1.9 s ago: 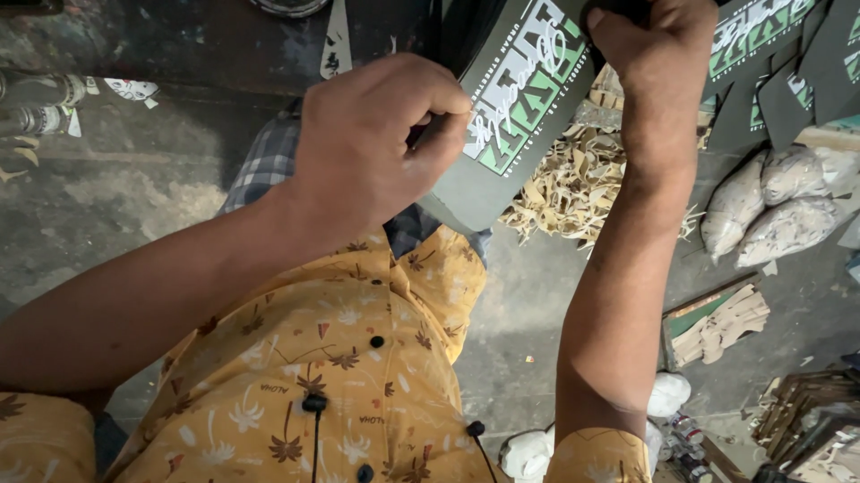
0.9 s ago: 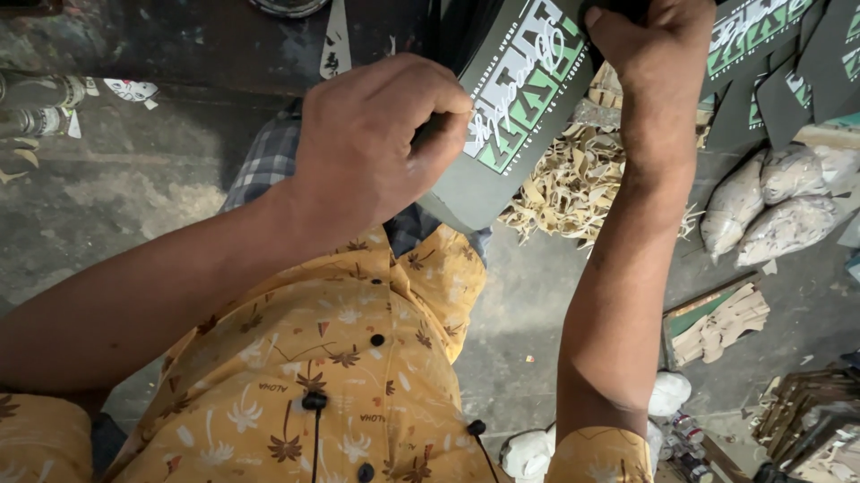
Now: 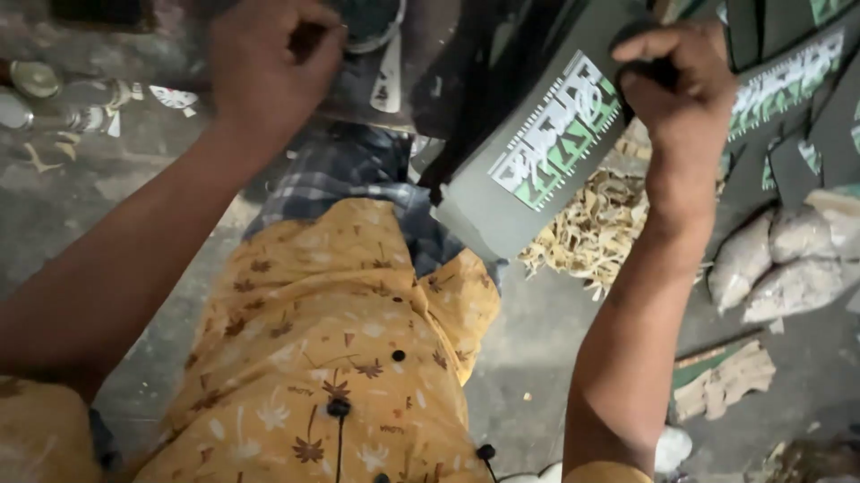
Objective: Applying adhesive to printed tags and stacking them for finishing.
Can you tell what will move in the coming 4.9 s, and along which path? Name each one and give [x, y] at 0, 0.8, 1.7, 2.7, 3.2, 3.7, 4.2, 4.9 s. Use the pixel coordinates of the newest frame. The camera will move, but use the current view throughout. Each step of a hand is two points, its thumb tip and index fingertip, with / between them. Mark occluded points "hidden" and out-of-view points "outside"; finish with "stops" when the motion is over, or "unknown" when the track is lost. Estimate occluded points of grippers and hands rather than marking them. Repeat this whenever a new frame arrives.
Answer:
thin metal applicator pin: hidden hidden [563, 103] [601, 109] [603, 107] [604, 105] [450, 81] [428, 87]
olive tag with white and green print: [554, 134] [550, 138] [537, 148] [535, 157] [541, 153] [545, 157] [581, 158] outside
left hand: [335, 31]/[329, 28] [332, 3]/outside [546, 100]/[541, 101] [577, 109]/[572, 104] [581, 108]/[578, 109] [586, 106]/[581, 103] [439, 75]/[430, 69] [407, 77]/[395, 72]
right hand: [621, 75]/[622, 56] [637, 79]/[662, 43] [611, 89]/[636, 43] [636, 80]/[641, 31] [639, 75]/[646, 26] [647, 76]/[662, 25] [716, 93]/[741, 62] outside

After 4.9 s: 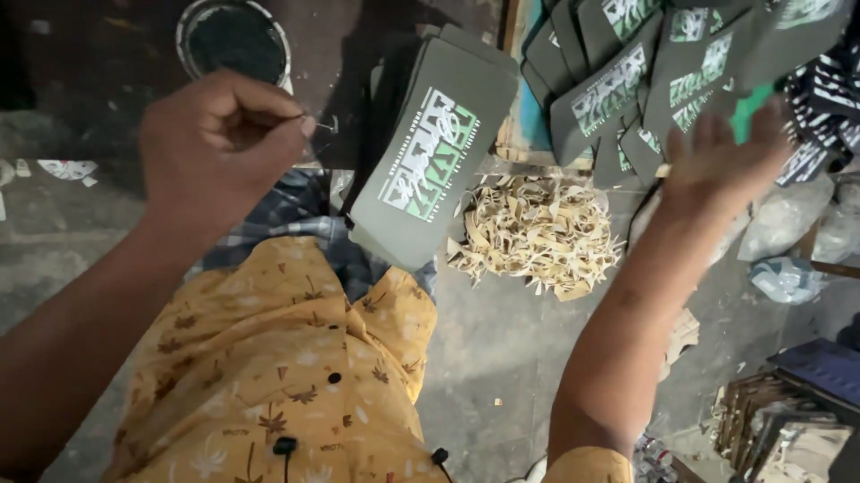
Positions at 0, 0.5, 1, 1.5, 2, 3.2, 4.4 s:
thin metal applicator pin: [322, 125] [352, 124] [384, 123] [417, 122] [421, 120] hidden hidden
olive tag with white and green print: [804, 24] outside outside hidden hidden hidden hidden
olive tag with white and green print: [433, 154] [393, 162] [383, 157] [409, 136] [421, 130] [442, 131] [421, 141]
left hand: [301, 119]/[289, 116] [221, 63]/[212, 59] [230, 69]/[220, 63] [408, 127]/[397, 120] [409, 120]/[398, 124] [447, 121]/[437, 120] [395, 158]/[388, 155]
right hand: [754, 103]/[751, 86] [492, 128]/[499, 73] [490, 115]/[509, 78] [474, 107]/[481, 66] [474, 105]/[481, 72] [498, 86]/[482, 58] [486, 94]/[486, 63]

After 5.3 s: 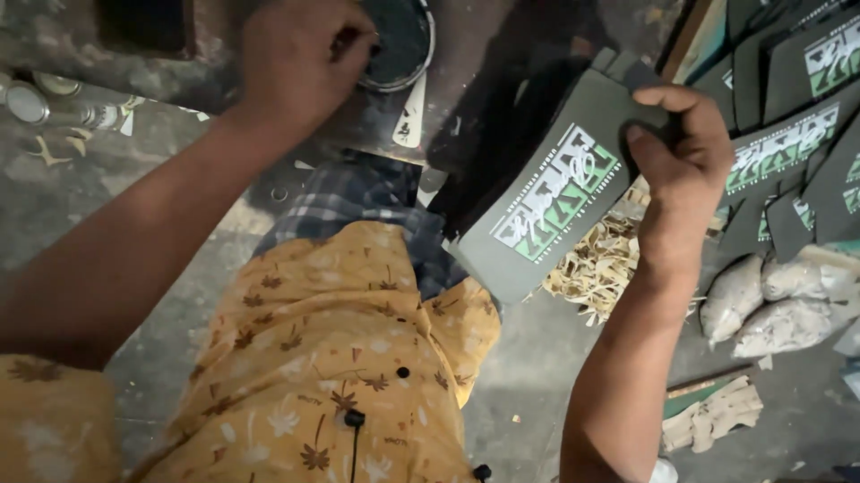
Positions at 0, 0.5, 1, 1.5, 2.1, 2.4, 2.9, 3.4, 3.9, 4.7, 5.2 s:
olive tag with white and green print: [556, 192] [554, 192] [549, 188] [549, 189] [553, 189] [543, 184] [554, 195] [552, 175] [563, 171] [566, 167] [569, 167]
left hand: [362, 42]/[359, 35] [380, 52]/[377, 47] [522, 189]/[518, 184] [522, 185]/[516, 185] [523, 190]/[515, 189] [444, 90]/[440, 90] [366, 47]/[364, 40] [403, 73]/[397, 69] [526, 208]/[520, 205] [526, 198]/[518, 204] [527, 199]/[520, 205]
right hand: [629, 133]/[642, 101] [629, 132]/[640, 99] [625, 127]/[635, 105] [630, 131]/[639, 106] [630, 128]/[642, 100] [621, 128]/[633, 100] [626, 134]/[636, 105] [637, 120]/[654, 91] [643, 129]/[658, 109] [644, 122]/[653, 111] [646, 121]/[662, 108]

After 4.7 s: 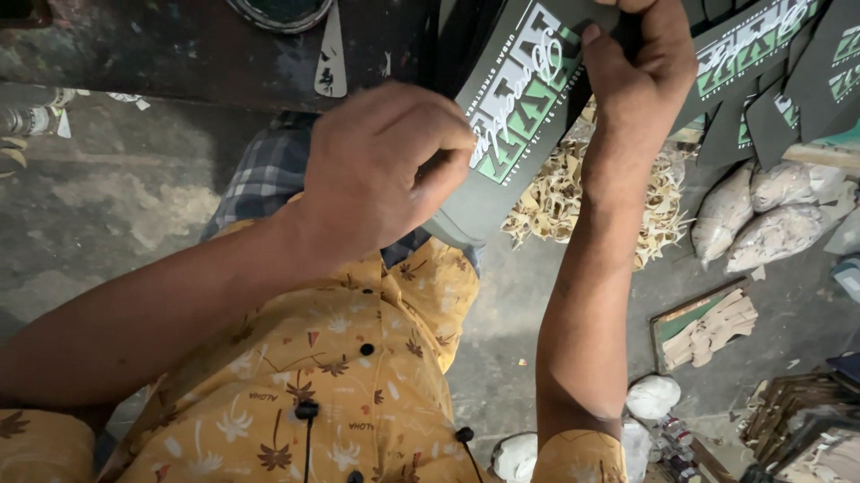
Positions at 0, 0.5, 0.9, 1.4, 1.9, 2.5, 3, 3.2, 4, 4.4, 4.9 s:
thin metal applicator pin: hidden hidden hidden hidden hidden [482, 102] [484, 98] [483, 96] [461, 74] [408, 93] hidden
left hand: [468, 136]/[456, 142] [470, 136]/[459, 144] [464, 130]/[455, 131] [471, 121]/[453, 126] [465, 121]/[451, 127] [476, 103]/[460, 104] [479, 99]/[455, 102] [477, 98]/[455, 101] [456, 86]/[446, 78] [409, 111]/[401, 84] outside
right hand: [597, 29]/[603, 13] [599, 28]/[613, 7] [600, 32]/[615, 10] [600, 32]/[612, 9] [599, 31]/[608, 1] [601, 28]/[610, 22] [600, 27]/[611, 30] [600, 21]/[606, 31] [603, 29]/[619, 8] [599, 41]/outside [572, 68]/outside

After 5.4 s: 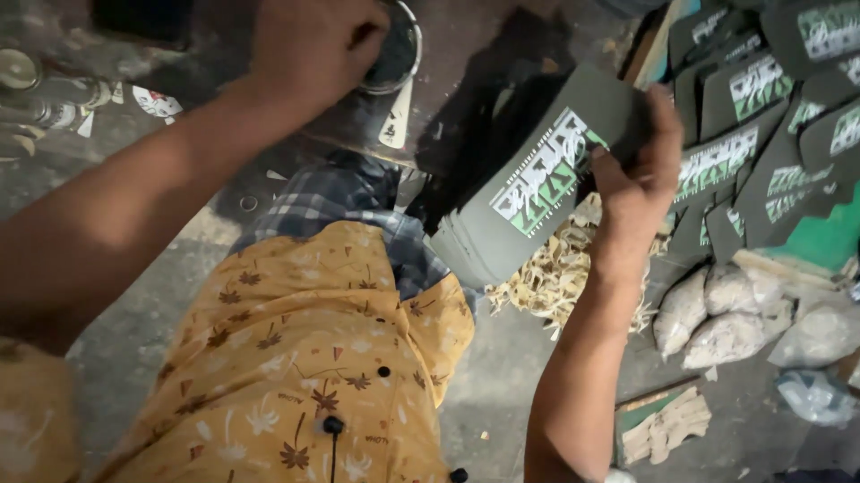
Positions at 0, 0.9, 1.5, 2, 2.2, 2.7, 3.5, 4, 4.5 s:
thin metal applicator pin: hidden [533, 168] [537, 164] hidden hidden hidden hidden [412, 54] [460, 156]
olive tag with white and green print: [548, 172] [554, 163] [555, 161] [556, 165] [720, 120] hidden hidden hidden hidden
olive tag with white and green print: hidden hidden hidden hidden [525, 160] [525, 160] [522, 181] [514, 178] [512, 165]
left hand: [383, 41]/[381, 36] [526, 168]/[514, 167] [528, 162]/[521, 162] [444, 132]/[435, 115] [368, 101]/[360, 84] [345, 41]/[339, 31] [369, 43]/[365, 34] [405, 62]/[402, 56] [449, 164]/[444, 153]
right hand: [603, 154]/[666, 88] [609, 141]/[625, 109] [611, 140]/[626, 102] [657, 150]/[689, 112] [786, 171]/[800, 150] [597, 153]/[621, 106] [597, 154]/[634, 125] [609, 142]/[628, 133] [602, 143]/[618, 132]

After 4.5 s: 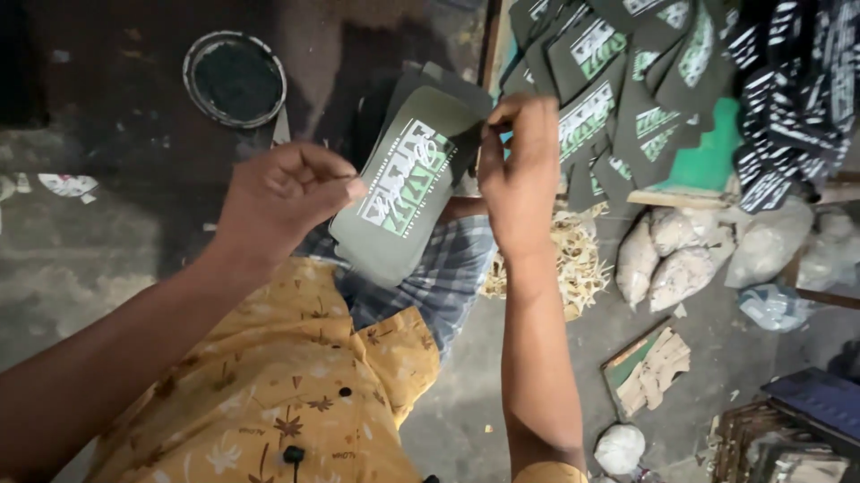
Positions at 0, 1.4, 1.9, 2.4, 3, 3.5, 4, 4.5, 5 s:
thin metal applicator pin: [363, 180] [421, 168] [447, 173] [445, 173] [449, 167] [472, 170] [471, 165] [432, 171] [434, 172]
olive tag with white and green print: [406, 177] [433, 202] stops
left hand: [353, 189]/[347, 180] [411, 173]/[405, 166] [439, 173]/[434, 167] [434, 173]/[430, 170] [443, 169]/[436, 167] [463, 171]/[461, 165] [464, 164]/[457, 162] [426, 176]/[422, 171] [426, 172]/[421, 171]
right hand: [491, 136]/[498, 123] [480, 151]/[494, 105] [486, 156]/[499, 112] [485, 157]/[496, 113] [489, 146]/[500, 114] stops

